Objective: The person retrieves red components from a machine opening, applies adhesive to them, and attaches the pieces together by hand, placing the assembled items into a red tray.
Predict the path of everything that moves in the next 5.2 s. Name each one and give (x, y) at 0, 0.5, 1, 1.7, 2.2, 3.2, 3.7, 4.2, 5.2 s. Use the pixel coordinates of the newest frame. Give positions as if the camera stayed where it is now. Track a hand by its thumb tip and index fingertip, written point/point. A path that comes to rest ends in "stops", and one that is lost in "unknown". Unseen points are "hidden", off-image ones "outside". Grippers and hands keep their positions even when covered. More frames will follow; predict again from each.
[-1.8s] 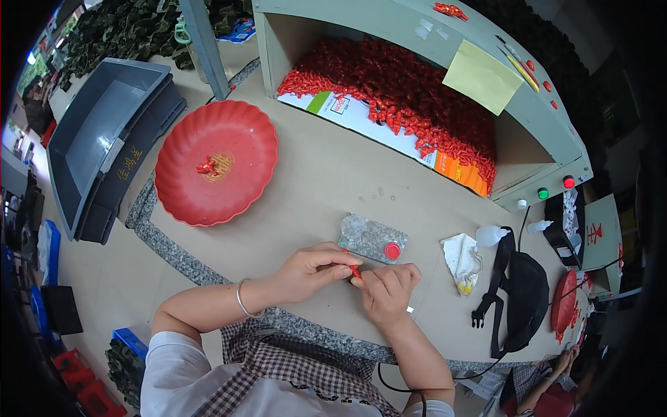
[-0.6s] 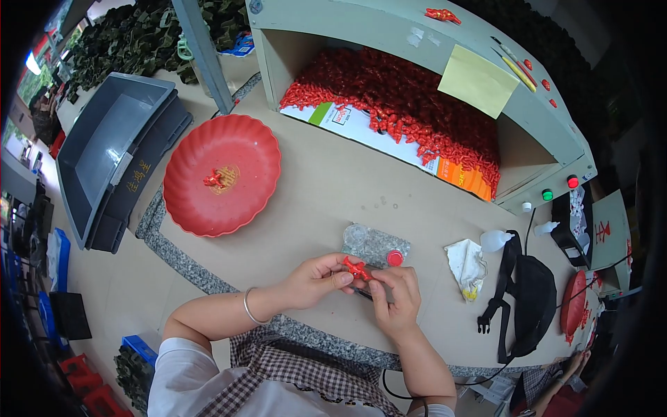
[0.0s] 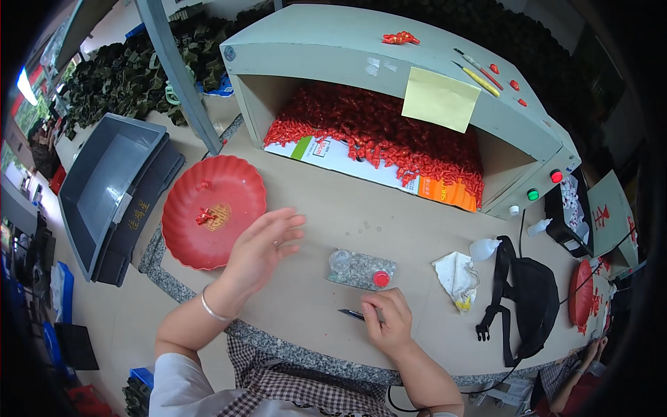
red plastic toy body: hidden hidden hidden (305, 211) (286, 243) (283, 245) (286, 241) (295, 247) (312, 276)
small red plastic limb: hidden hidden hidden hidden hidden hidden hidden (328, 182) (416, 248)
left hand: (278, 220)/(292, 209) (359, 163)/(354, 147) (346, 154)/(343, 143) (299, 212)/(312, 204) (283, 238)/(293, 241) (282, 247)/(289, 244) (282, 246)/(289, 242) (291, 248)/(298, 247) (311, 284)/(324, 280)
right hand: (365, 303)/(367, 300) (373, 305)/(377, 302) (385, 303)/(387, 299) (450, 187)/(449, 181) (446, 182)/(446, 175) (304, 143)/(300, 139) (318, 157)/(312, 155) (406, 246)/(403, 244) (434, 250)/(430, 247)

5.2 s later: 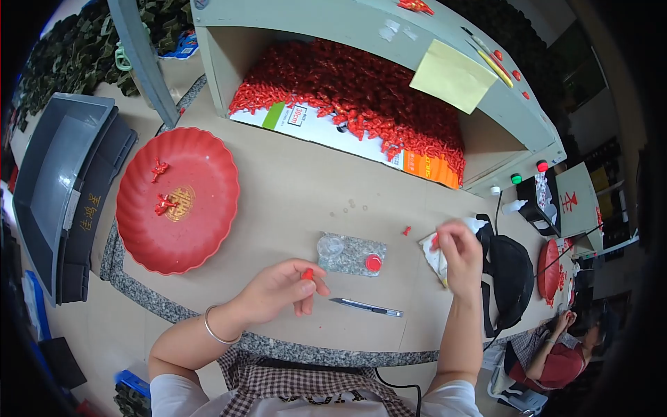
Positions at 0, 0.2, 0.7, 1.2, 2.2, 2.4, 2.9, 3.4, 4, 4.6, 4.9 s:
red plastic toy body: (308, 274) (333, 296) (346, 304) (344, 301) (338, 300) (334, 290) (335, 283) (335, 283) (336, 283) (343, 286) (344, 289)
small red plastic limb: (435, 242) (395, 298) (371, 312) (355, 301) (355, 302) (397, 283) (379, 264) (376, 263) (375, 264) (367, 294) (358, 294)
left hand: (310, 283)/(322, 276) (337, 305)/(348, 298) (353, 315)/(357, 309) (340, 305)/(345, 294) (345, 307)/(350, 294) (341, 302)/(348, 285) (340, 295)/(346, 280) (337, 294)/(345, 278) (333, 286)/(344, 272) (339, 294)/(346, 279) (341, 298)/(349, 282)
right hand: (436, 236)/(432, 233) (400, 291)/(397, 288) (371, 307)/(371, 298) (355, 305)/(355, 295) (358, 307)/(360, 296) (392, 292)/(397, 283) (388, 275)/(391, 268) (385, 274)/(385, 265) (386, 277)/(385, 269) (367, 300)/(374, 293) (357, 299)/(365, 294)

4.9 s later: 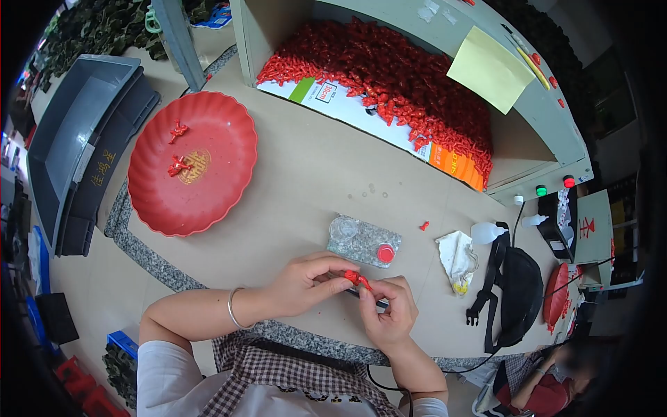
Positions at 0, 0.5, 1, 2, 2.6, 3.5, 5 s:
red plastic toy body: (351, 276) (348, 279) (348, 283) (349, 283) (349, 283) (347, 287) (343, 291)
small red plastic limb: (365, 283) (358, 284) (359, 289) (359, 289) (358, 289) (350, 293) (347, 303)
small red plastic limb: (424, 225) (424, 225) (424, 225) (424, 225) (424, 225) (424, 225) (375, 295)
left hand: (346, 285)/(357, 270) (345, 287)/(353, 271) (343, 289)/(351, 274) (345, 289)/(353, 275) (344, 288)/(353, 273) (340, 277)/(360, 266) (348, 294)/(358, 292)
right hand: (363, 289)/(372, 285) (355, 290)/(362, 283) (356, 292)/(360, 282) (353, 293)/(360, 284) (352, 293)/(359, 284) (367, 303)/(369, 297) (381, 301)/(387, 293)

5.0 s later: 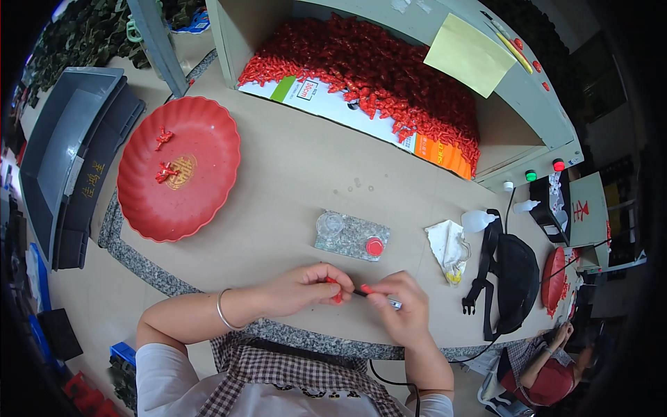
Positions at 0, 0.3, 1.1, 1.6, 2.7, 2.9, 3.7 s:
red plastic toy body: (333, 287) (334, 277) (331, 270) (332, 275) (338, 275) (340, 277) (335, 275)
small red plastic limb: (338, 298) (343, 287) (338, 280) (339, 283) (337, 284) (340, 286) hidden
small red plastic limb: (366, 289) (396, 255) (383, 251) (381, 247) (371, 284) (351, 291) (343, 282)
left hand: (338, 289)/(348, 287) (334, 281)/(350, 270) (334, 278)/(345, 262) (333, 283)/(346, 274) (334, 278)/(348, 269) (336, 280)/(349, 271) (330, 281)/(342, 270)
right hand: (372, 294)/(377, 286) (401, 259)/(400, 264) (388, 246)/(389, 257) (386, 245)/(387, 257) (375, 291)/(380, 289) (356, 300)/(363, 297) (354, 288)/(356, 287)

